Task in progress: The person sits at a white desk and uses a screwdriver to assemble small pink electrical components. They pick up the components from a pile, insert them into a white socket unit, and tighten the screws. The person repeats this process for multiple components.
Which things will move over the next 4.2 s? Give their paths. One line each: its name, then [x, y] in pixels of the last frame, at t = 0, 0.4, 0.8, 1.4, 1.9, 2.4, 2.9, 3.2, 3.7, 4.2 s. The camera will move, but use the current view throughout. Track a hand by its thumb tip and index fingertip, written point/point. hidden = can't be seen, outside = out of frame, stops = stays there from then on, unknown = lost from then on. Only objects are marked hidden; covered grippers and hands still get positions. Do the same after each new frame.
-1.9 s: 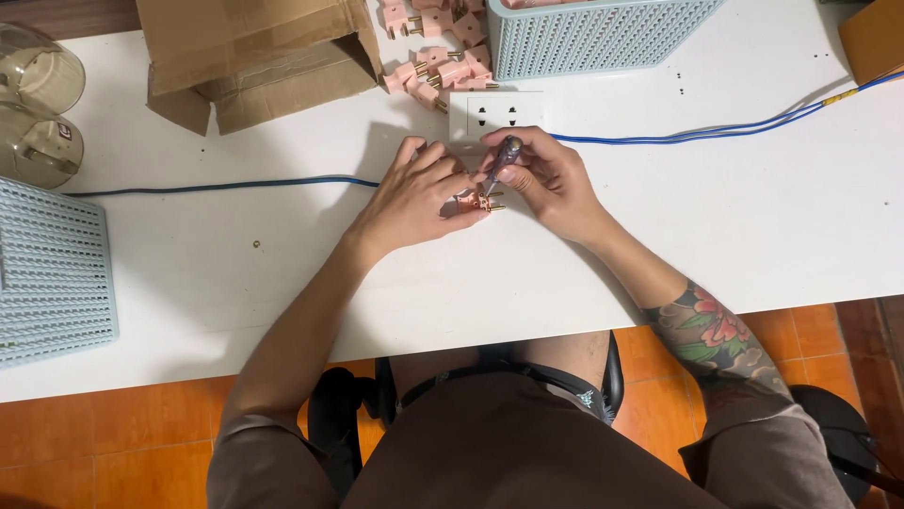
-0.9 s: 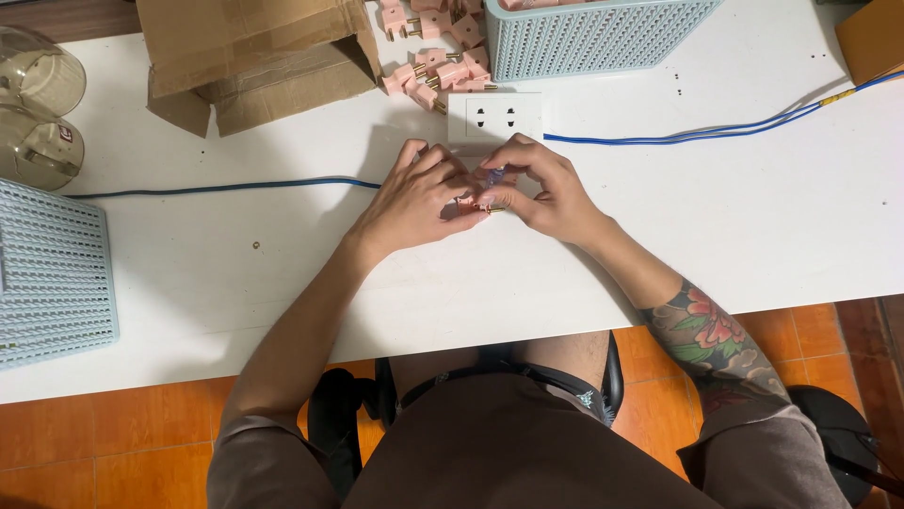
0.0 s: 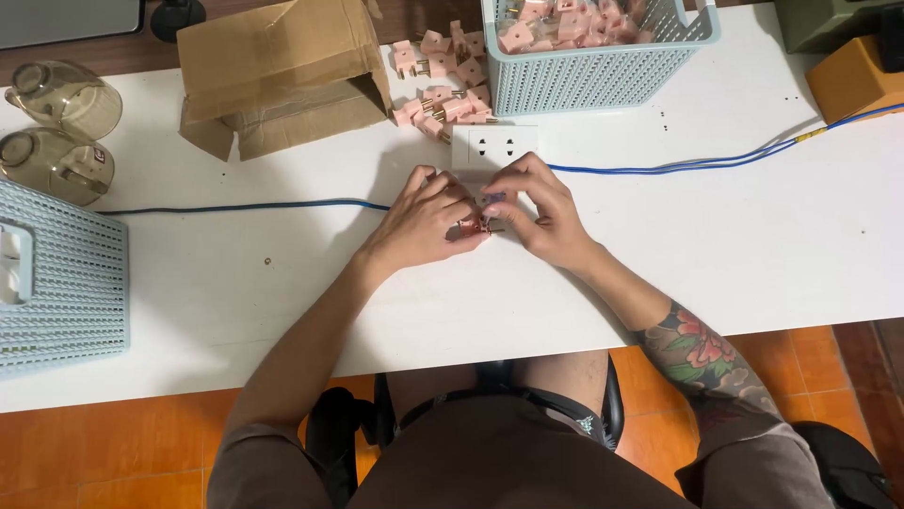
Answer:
clear-handled screwdriver: [492, 205] [500, 204] [546, 151] [556, 191] [536, 199] hidden hidden hidden [508, 171] [508, 171]
blue cable with stripped ends: [261, 205] [264, 206] [265, 206] [265, 206] [254, 209] [263, 215] [277, 210] stops
left hand: [487, 235]/[466, 222] [490, 238]/[467, 223] [472, 211]/[462, 197] [432, 223]/[428, 194] [423, 200]/[421, 207] [464, 240]/[446, 217] [471, 241]/[454, 230] [468, 234]/[452, 230] [465, 227]/[450, 232] [459, 221]/[448, 229]
right hand: [490, 206]/[484, 186] [493, 206]/[479, 182] [541, 153]/[549, 133] [580, 197]/[582, 185] [559, 206]/[554, 202] [484, 213]/[490, 203] [486, 226]/[495, 216] [484, 223]/[493, 214] [478, 229]/[480, 226] [477, 223]/[480, 219]

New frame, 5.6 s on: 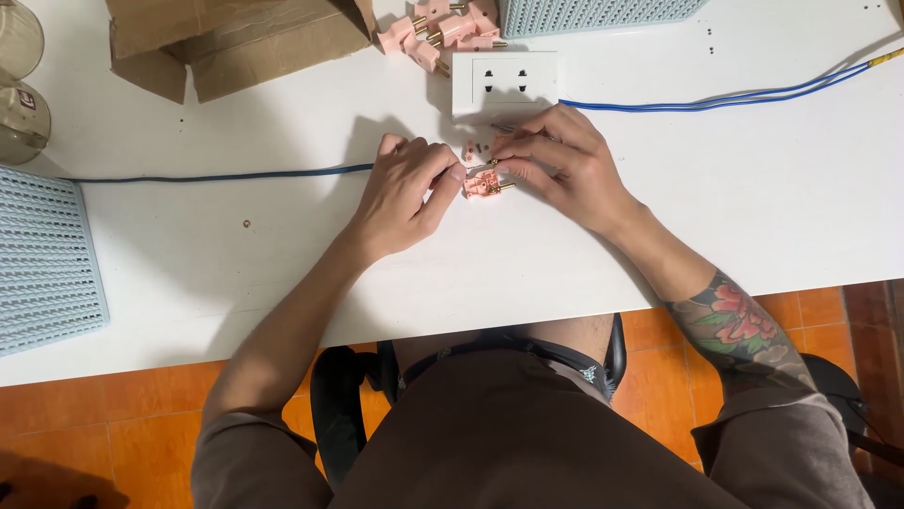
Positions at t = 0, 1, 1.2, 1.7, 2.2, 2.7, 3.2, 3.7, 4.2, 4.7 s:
clear-handled screwdriver: [531, 128] [531, 128] [531, 128] [531, 128] [531, 128] [551, 127] [600, 99] [519, 143] [500, 151] [500, 147]
left hand: [460, 172]/[450, 185] [477, 198]/[483, 169] [476, 197]/[484, 174] [477, 195]/[492, 176] [477, 194]/[490, 174] [475, 188]/[490, 174] [476, 185]/[483, 177] stops
right hand: [492, 165]/[494, 155] [489, 178]/[493, 168] [494, 177]/[497, 170] [496, 174]/[502, 170] [498, 175]/[504, 173] [590, 140]/[598, 118] [616, 92]/[614, 68] [543, 138]/[536, 123] [497, 166]/[495, 135] [499, 152]/[507, 126]

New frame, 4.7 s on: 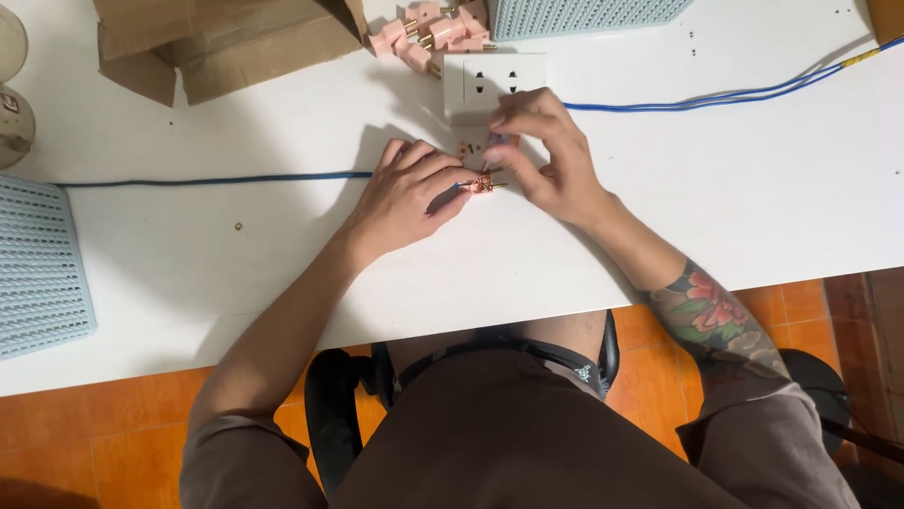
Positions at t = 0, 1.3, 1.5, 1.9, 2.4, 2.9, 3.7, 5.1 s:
clear-handled screwdriver: [497, 143] [522, 147] [523, 153] [523, 149] [537, 147] [537, 153] [548, 164] [549, 129]
right hand: [493, 153]/[500, 127] [492, 164]/[476, 141] [482, 174]/[477, 150] [487, 162]/[476, 138] [487, 159]/[487, 131] [495, 157]/[490, 125] [504, 159]/[488, 133] [540, 136]/[546, 131]

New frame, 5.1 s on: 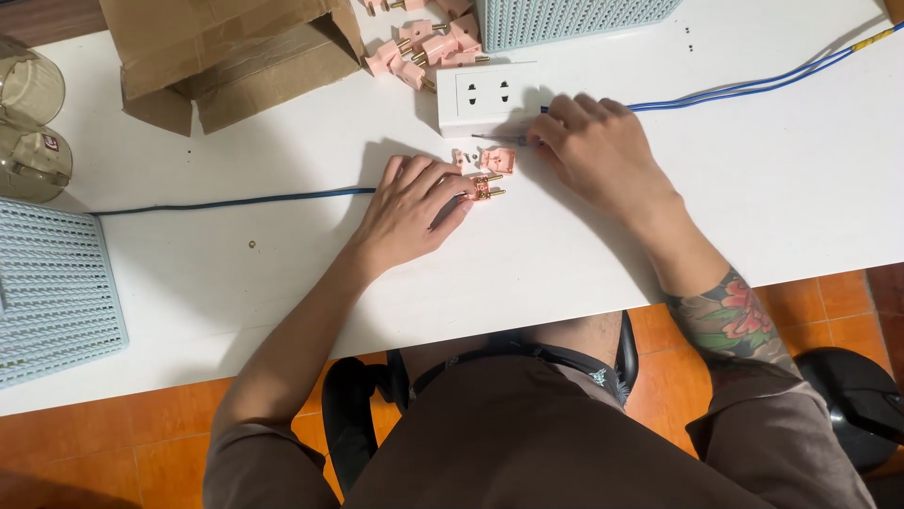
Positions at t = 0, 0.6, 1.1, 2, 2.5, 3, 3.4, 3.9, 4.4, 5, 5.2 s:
clear-handled screwdriver: [525, 139] [493, 139] stops
right hand: [536, 142]/[542, 137] [495, 198]/[500, 186] [490, 189]/[493, 185] [490, 185]/[493, 181] [491, 184]/[493, 178] [490, 188]/[493, 181] stops

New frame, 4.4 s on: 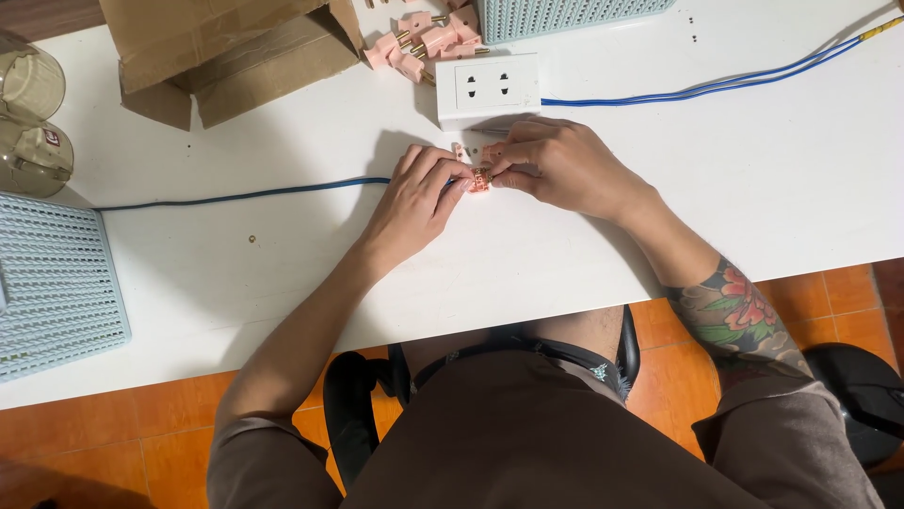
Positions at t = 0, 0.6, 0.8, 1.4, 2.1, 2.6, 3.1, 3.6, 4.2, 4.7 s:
clear-handled screwdriver: [492, 131] [492, 131] [492, 131] [492, 131] [492, 131] [492, 131] [492, 131] [542, 125] [527, 124] [505, 142]
right hand: [496, 185]/[492, 178] [496, 182]/[495, 176] [494, 185]/[494, 179] [489, 186]/[488, 179] [486, 186]/[482, 187] [498, 181]/[497, 182] [498, 184]/[492, 187] [551, 134]/[552, 125] [524, 135]/[508, 108] [498, 159]/[494, 132]

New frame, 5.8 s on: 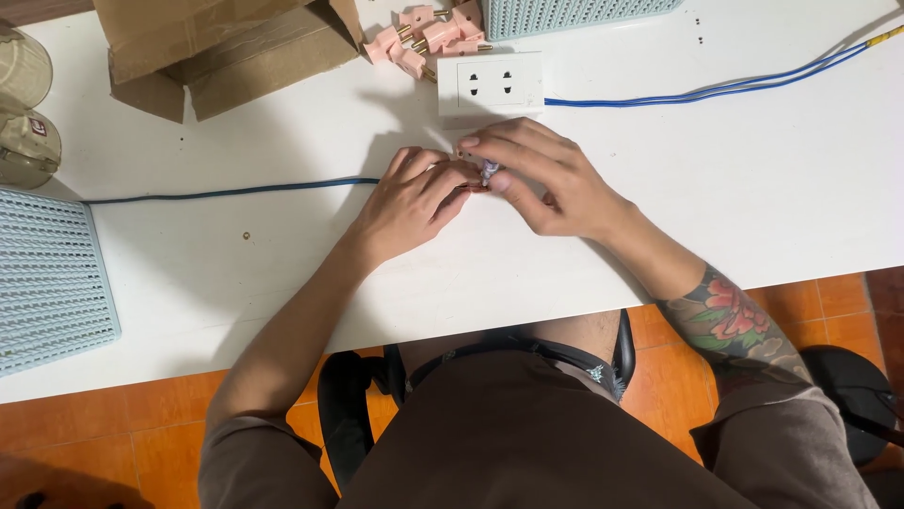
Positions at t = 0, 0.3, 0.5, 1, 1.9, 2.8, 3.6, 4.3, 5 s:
clear-handled screwdriver: [489, 171] [487, 177] [491, 174] [489, 173] [490, 176] [497, 170] [493, 170] [535, 127] [531, 130]
small pink cable clamp: [461, 151] [461, 151] [461, 151] [461, 151] [461, 151] [461, 151] [461, 151] [458, 156] [465, 170]
left hand: [467, 190]/[471, 184] [467, 191]/[470, 184] [468, 192]/[469, 185] [467, 191]/[476, 193] [468, 191]/[475, 193] [468, 192]/[477, 191] [470, 192]/[478, 192] [455, 169]/[449, 155] [482, 191]/[478, 164]
right hand: [486, 177]/[462, 148] [489, 173]/[462, 158] [484, 183]/[474, 161] [485, 174]/[474, 156] [479, 192]/[471, 158] [492, 175]/[477, 147] [488, 176]/[474, 149] [527, 130]/[544, 92] [517, 136]/[529, 101]

